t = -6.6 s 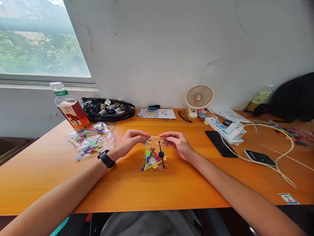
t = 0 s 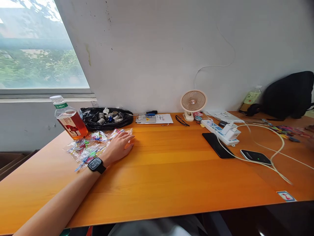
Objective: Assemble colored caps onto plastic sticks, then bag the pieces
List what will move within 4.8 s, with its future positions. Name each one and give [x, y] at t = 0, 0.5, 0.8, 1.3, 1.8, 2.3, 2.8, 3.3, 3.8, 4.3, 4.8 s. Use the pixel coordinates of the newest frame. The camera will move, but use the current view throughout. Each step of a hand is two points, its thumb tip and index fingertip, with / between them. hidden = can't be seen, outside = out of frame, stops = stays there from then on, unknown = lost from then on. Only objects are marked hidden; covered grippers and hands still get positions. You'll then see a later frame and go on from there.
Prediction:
small clear plastic bag: [123, 136] [122, 134] [123, 135] [156, 152] [152, 155] [153, 140] [139, 110] [139, 118] stops
green plastic stick: hidden hidden hidden [154, 156] [149, 160] [152, 153] [159, 162] [164, 160] [177, 152] [176, 148] [172, 142]
blue plastic stick: hidden hidden hidden hidden hidden hidden [158, 152] [157, 150] [166, 147] [160, 147] [160, 147]
white plastic stick: hidden hidden hidden hidden hidden hidden [166, 156] [168, 151] [169, 147] [170, 143] [182, 145]
red plastic stick: hidden hidden hidden hidden [148, 143] [159, 156] [176, 164] [172, 163] [181, 155] [175, 159] [175, 159]
black plastic stick: hidden hidden hidden [159, 148] [173, 157] [191, 167] stops
green round cap: hidden hidden hidden hidden [146, 156] [150, 149] [158, 160] [162, 158] [176, 151] [175, 148] [174, 144]
red round cap: hidden hidden hidden hidden hidden [159, 155] hidden hidden hidden hidden [180, 156]
left hand: [133, 143]/[135, 137] [132, 142]/[131, 132] [133, 143]/[132, 135] [149, 157]/[155, 144] [148, 148]/[147, 148] [149, 132]/[148, 136] [134, 108]/[133, 107] [128, 130]/[128, 126] [104, 152]/[109, 142] [140, 155]/[145, 145] [148, 166]/[151, 147]

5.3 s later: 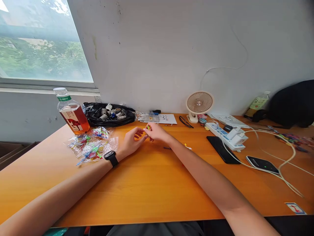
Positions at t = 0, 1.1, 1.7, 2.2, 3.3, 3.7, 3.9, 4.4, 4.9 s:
green plastic stick: [148, 128] hidden [148, 135] [150, 133] [160, 144] stops
blue plastic stick: [167, 148] [167, 148] [167, 148] [167, 148] [149, 134] [149, 137] [149, 136] [155, 138] [162, 140]
green round cap: [148, 127] hidden [146, 134] hidden [140, 135] stops
blue round cap: [173, 148] [173, 148] [173, 148] hidden [148, 132] [146, 135] stops
left hand: [147, 136]/[145, 133] [144, 143]/[145, 141] [147, 140]/[146, 139] [146, 141]/[145, 141] [144, 135]/[144, 131] [145, 137]/[145, 135] [146, 137]/[145, 135] [148, 140]/[147, 139] [144, 139]/[146, 138]
right hand: [144, 130]/[146, 131] [145, 142]/[146, 139] [147, 140]/[146, 135] [147, 139]/[148, 135] [147, 132]/[148, 130] [144, 133]/[145, 132] [146, 136]/[146, 132] [148, 137]/[148, 135] [167, 135]/[170, 132]

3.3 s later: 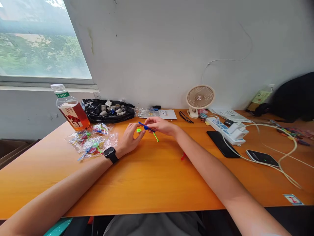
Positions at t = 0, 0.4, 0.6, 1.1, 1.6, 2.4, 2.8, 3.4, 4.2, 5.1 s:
blue plastic stick: [146, 128] [146, 131] [146, 131] [151, 132] [158, 134] stops
white plastic stick: [191, 143] [191, 143] [191, 143] [191, 143] [191, 143] [179, 135] [150, 130] [145, 132] [153, 130] [154, 131]
white round cap: hidden hidden hidden hidden [186, 144] hidden hidden [146, 133] hidden [137, 134]
left hand: [143, 131]/[143, 127] [144, 132]/[144, 130] [144, 133]/[144, 130] [147, 135]/[146, 135] [143, 135]/[145, 134] [141, 135]/[141, 133] [146, 133]/[144, 126] [144, 137]/[146, 135] [140, 137]/[139, 139] [139, 135]/[140, 133]
right hand: [146, 127]/[147, 125] [143, 129]/[144, 128] [145, 131]/[145, 128] [147, 133]/[147, 130] [166, 131]/[169, 127] [177, 139]/[178, 135] [146, 128]/[150, 129] [143, 136]/[144, 133] [153, 129]/[154, 129] [152, 134]/[154, 131]

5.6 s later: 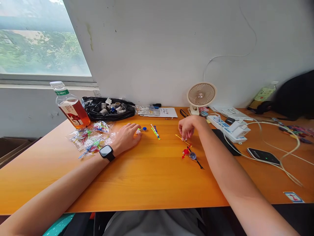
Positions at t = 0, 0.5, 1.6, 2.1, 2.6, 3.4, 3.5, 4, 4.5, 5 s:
yellow plastic stick: [183, 140] [158, 127] [147, 130] [151, 129] [157, 130] [152, 131] stops
red plastic stick: [185, 153] [185, 153] [185, 153] [185, 153] [185, 153] [185, 153] [185, 153] [173, 134] [163, 116] [139, 122]
yellow round cap: hidden [157, 126] [146, 129] [146, 131] [144, 134] stops
red round cap: [186, 151] [186, 151] [186, 151] [186, 151] [186, 151] [186, 151] [186, 151] [175, 135] [159, 130] [139, 123]
left hand: [140, 133]/[141, 130] [144, 132]/[144, 128] [145, 133]/[149, 129] [147, 136]/[149, 135] [145, 136]/[146, 135] [143, 134]/[144, 129] [143, 134]/[143, 129] [143, 132]/[144, 128] [142, 130]/[143, 126] [139, 128]/[138, 124]
right hand: [184, 143]/[184, 136] [158, 127]/[159, 126] [148, 130]/[146, 126] [149, 130]/[148, 128] [154, 131]/[155, 127] [174, 142]/[172, 137] [186, 154]/[178, 144] [175, 137]/[173, 138] [162, 119]/[161, 120] [138, 120]/[141, 122]

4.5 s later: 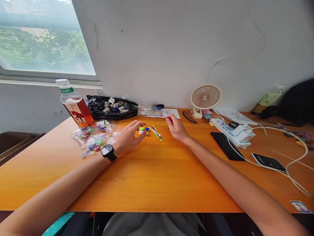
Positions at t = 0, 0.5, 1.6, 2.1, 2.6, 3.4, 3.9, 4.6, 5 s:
red plastic stick: [168, 118] [144, 123] [153, 137] [156, 132] [156, 136] [156, 136] hidden hidden hidden
black plastic stick: [201, 165] [201, 165] [201, 165] [201, 165] [176, 134] [168, 124] [150, 125] [153, 126] [161, 134]
red round cap: [163, 131] [143, 124] [142, 140] [140, 136] [141, 136] [141, 136] [141, 136] [141, 136] hidden
black round cap: [196, 160] [196, 160] [196, 160] [196, 160] [175, 133] [169, 125] [149, 125] [150, 130] [151, 141]
left hand: [146, 131]/[146, 126] [143, 128]/[142, 124] [142, 142]/[144, 143] [142, 138]/[144, 137] [145, 137]/[146, 132] [146, 139]/[150, 132] [148, 133]/[146, 126] [149, 134]/[148, 132] [152, 145]/[152, 144]
right hand: [166, 120]/[165, 121] [142, 121]/[145, 123] [151, 131]/[153, 126] [154, 134]/[153, 132] [174, 137]/[178, 133] [166, 128]/[167, 126] [147, 123]/[147, 123] [150, 130]/[150, 128] [156, 131]/[159, 131]

